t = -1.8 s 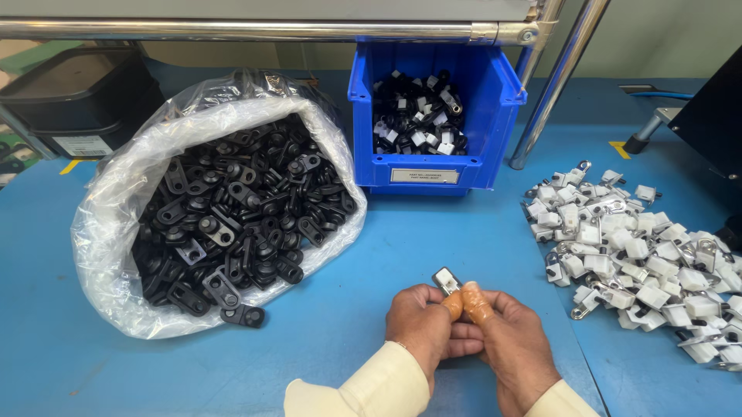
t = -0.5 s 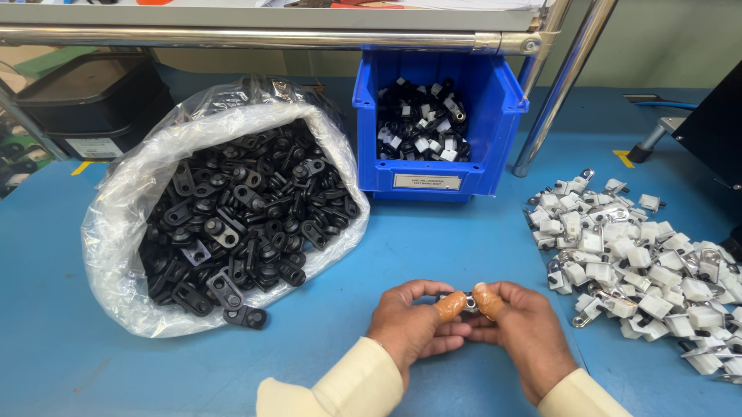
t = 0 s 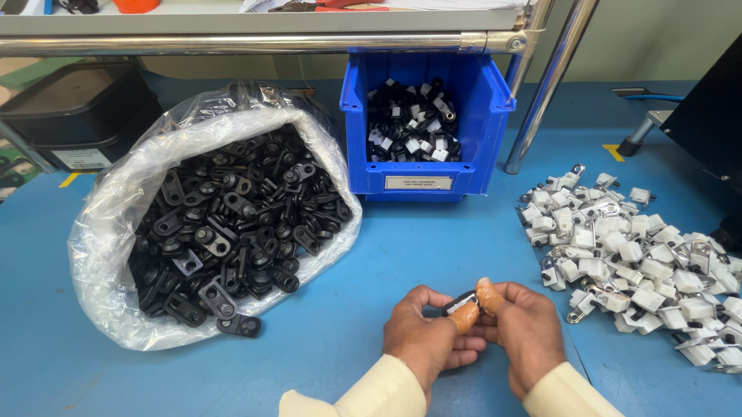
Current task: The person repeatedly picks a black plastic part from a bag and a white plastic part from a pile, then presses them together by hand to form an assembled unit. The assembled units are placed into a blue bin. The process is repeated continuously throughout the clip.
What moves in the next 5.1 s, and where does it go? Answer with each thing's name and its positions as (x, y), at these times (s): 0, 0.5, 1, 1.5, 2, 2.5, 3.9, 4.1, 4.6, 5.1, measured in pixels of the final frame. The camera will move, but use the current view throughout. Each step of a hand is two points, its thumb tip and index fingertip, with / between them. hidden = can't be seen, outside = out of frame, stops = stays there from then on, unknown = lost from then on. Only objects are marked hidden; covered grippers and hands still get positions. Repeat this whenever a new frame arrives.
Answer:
white plastic part with metal tab: (582, 301) (582, 301) (582, 301) (582, 301) (582, 301) (582, 301) (582, 301) (582, 301) (481, 313) (469, 293)
left hand: (465, 309)/(453, 308) (459, 313)/(450, 310) (456, 306)/(453, 304) (453, 308)/(445, 306) (472, 325)/(452, 303) (448, 323)/(445, 309) (397, 347)/(395, 336) (395, 345)/(392, 336) (389, 342)/(386, 337) (299, 291)/(292, 253)
right hand: (484, 282)/(476, 299) (478, 295)/(469, 299) (475, 288)/(464, 299) (475, 308)/(466, 280) (483, 295)/(467, 292) (474, 283)/(458, 286) (560, 284)/(554, 262) (559, 268)/(556, 257) (484, 308)/(490, 290) (461, 302)/(467, 277)

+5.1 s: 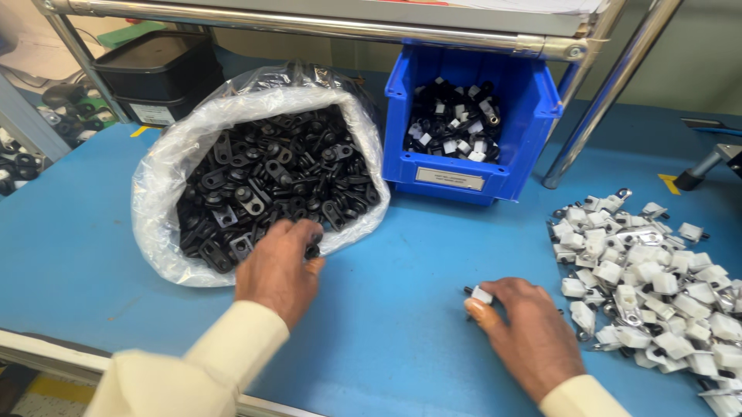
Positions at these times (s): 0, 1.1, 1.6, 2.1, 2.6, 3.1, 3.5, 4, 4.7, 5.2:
white plastic part with metal tab: (481, 297) (483, 306) (482, 318) (470, 323) (479, 320) (484, 322) (477, 316) (465, 324) (473, 312) (473, 311)
black oblong plastic part: (312, 247) (391, 289) (457, 325) (447, 328) (456, 323) (464, 333) (463, 330) (454, 322) (457, 314) (467, 331)
left hand: (317, 264)/(317, 228) (400, 271)/(389, 272) (465, 307)/(446, 308) (450, 314)/(432, 313) (454, 308)/(445, 311) (464, 314)/(454, 328) (453, 316)/(454, 332) (452, 310)/(454, 326) (456, 339)/(454, 338) (472, 324)/(455, 340)
right hand: (472, 306)/(483, 283) (475, 311)/(491, 296) (481, 332)/(490, 318) (466, 333)/(480, 316) (476, 330)/(491, 319) (482, 329)/(496, 317) (475, 325)/(488, 307) (458, 334)/(470, 308) (478, 328)/(475, 301) (479, 317)/(474, 311)

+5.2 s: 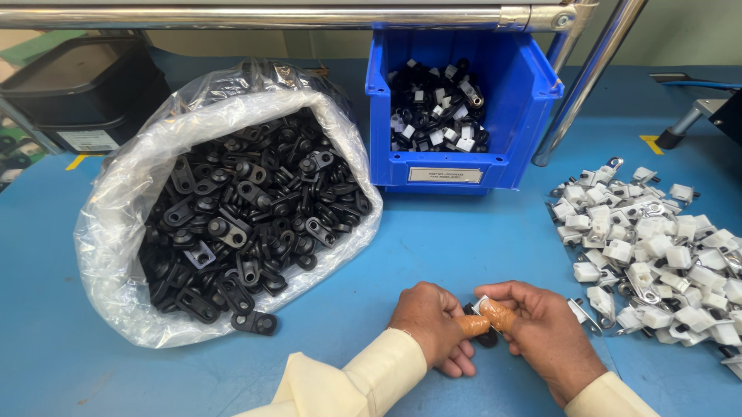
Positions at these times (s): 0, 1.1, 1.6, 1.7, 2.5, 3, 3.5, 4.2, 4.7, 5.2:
white plastic part with metal tab: (482, 306) (480, 312) (476, 303) (476, 304) (456, 296) (465, 298) (458, 301) (459, 297) (454, 291) (454, 292)
black oblong plastic part: (481, 329) (473, 321) (470, 314) (470, 315) (447, 297) (459, 304) (451, 304) (452, 303) (451, 299) (451, 296)
left hand: (484, 320)/(469, 339) (468, 325)/(472, 304) (469, 305)/(461, 317) (477, 305)/(462, 320) (459, 315)/(449, 306) (474, 318)/(464, 282) (464, 317)/(458, 291) (468, 312)/(457, 287) (466, 300)/(450, 283) (457, 306)/(449, 288)
right hand: (487, 308)/(480, 301) (482, 292)/(481, 308) (481, 289)/(480, 300) (480, 288)/(481, 301) (488, 273)/(479, 291) (485, 298)/(484, 316) (484, 327)/(475, 303) (485, 301)/(477, 309) (483, 289)/(476, 301) (485, 285)/(476, 299)

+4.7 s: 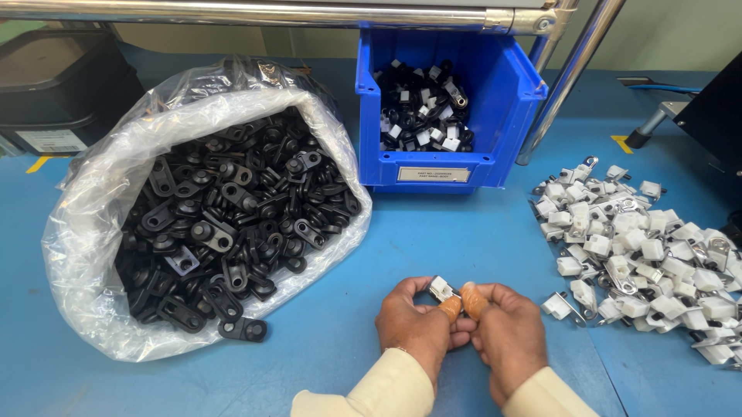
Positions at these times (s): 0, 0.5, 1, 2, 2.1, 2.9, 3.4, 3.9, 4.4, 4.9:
white plastic part with metal tab: (442, 290) (442, 290) (452, 295) (460, 295) (462, 293) (458, 287) (471, 296) (470, 307) (476, 308) (460, 307)
black oblong plastic part: (439, 298) (439, 295) (442, 298) (460, 285) (462, 285) (459, 278) (471, 287) (471, 299) (467, 314) (452, 317)
left hand: (455, 298)/(438, 282) (446, 304)/(437, 286) (463, 303)/(449, 300) (459, 307)/(458, 298) (460, 308)/(460, 300) (462, 287)/(466, 299) (476, 307)/(467, 307) (475, 317)/(463, 313) (488, 333)/(464, 302) (442, 327)/(445, 318)
right hand: (470, 286)/(463, 298) (471, 283)/(463, 296) (466, 283)/(465, 302) (485, 285)/(474, 289) (487, 277)/(476, 286) (501, 276)/(471, 296) (493, 281)/(480, 294) (504, 277)/(483, 289) (493, 291)/(480, 293) (474, 290)/(469, 301)

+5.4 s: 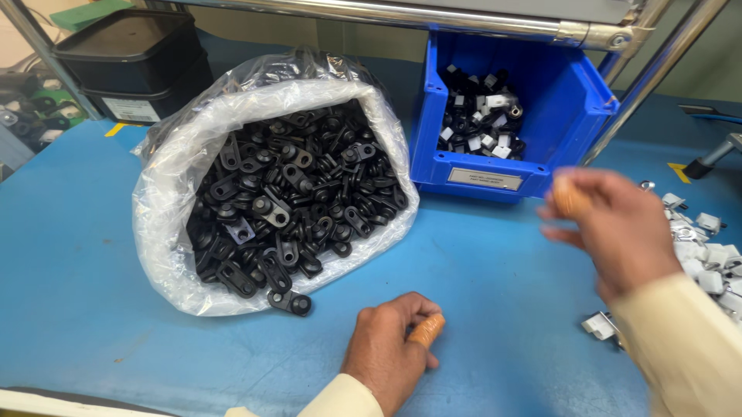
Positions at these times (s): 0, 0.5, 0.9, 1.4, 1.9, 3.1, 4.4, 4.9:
white plastic part with metal tab: (599, 327) (583, 333) (579, 330) (581, 322) (572, 326) (511, 317) (499, 311) (494, 310)
black oblong plastic part: hidden hidden hidden (390, 218) (451, 316) (490, 331) (480, 325) (481, 333)
left hand: (437, 319)/(438, 317) (347, 218)/(338, 205) (343, 228)/(348, 207) (382, 225)/(377, 212) (444, 321)/(434, 309) (480, 330)/(469, 333) (480, 336)/(466, 338) (467, 327)/(471, 337)
right hand: (562, 192)/(557, 188) (555, 336)/(574, 313) (556, 339)/(567, 313) (561, 330)/(575, 303) (553, 334)/(572, 310) (494, 321)/(502, 295) (483, 316)/(480, 298) (489, 317)/(479, 301)

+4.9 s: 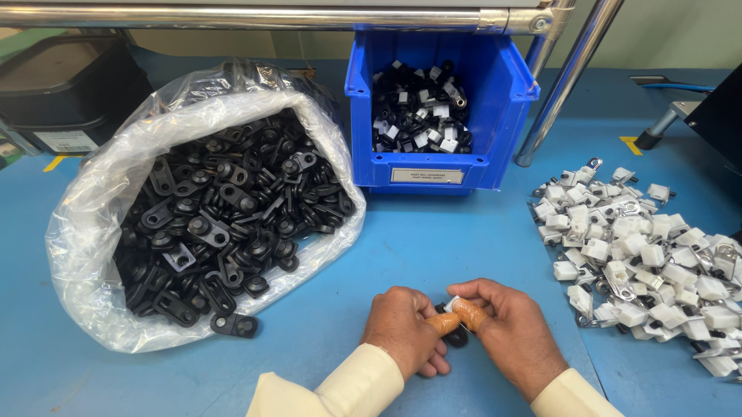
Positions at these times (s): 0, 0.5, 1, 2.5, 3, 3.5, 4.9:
white plastic part with metal tab: (453, 306) (452, 310) (451, 315) (438, 309) (443, 301) (458, 325) (462, 311)
black oblong plastic part: (452, 328) (447, 329) (445, 324) (439, 299) (438, 295) (440, 312) (455, 308)
left hand: (436, 323)/(441, 333) (434, 323)/(430, 326) (447, 327)/(447, 316) (445, 323)/(436, 294) (450, 315)/(436, 289) (452, 320)/(440, 312) (460, 321)/(454, 320)
right hand: (460, 310)/(450, 295) (455, 307)/(452, 297) (451, 299)/(452, 312) (467, 326)/(460, 317) (474, 303)/(462, 316) (466, 310)/(466, 319) (480, 297)/(472, 307)

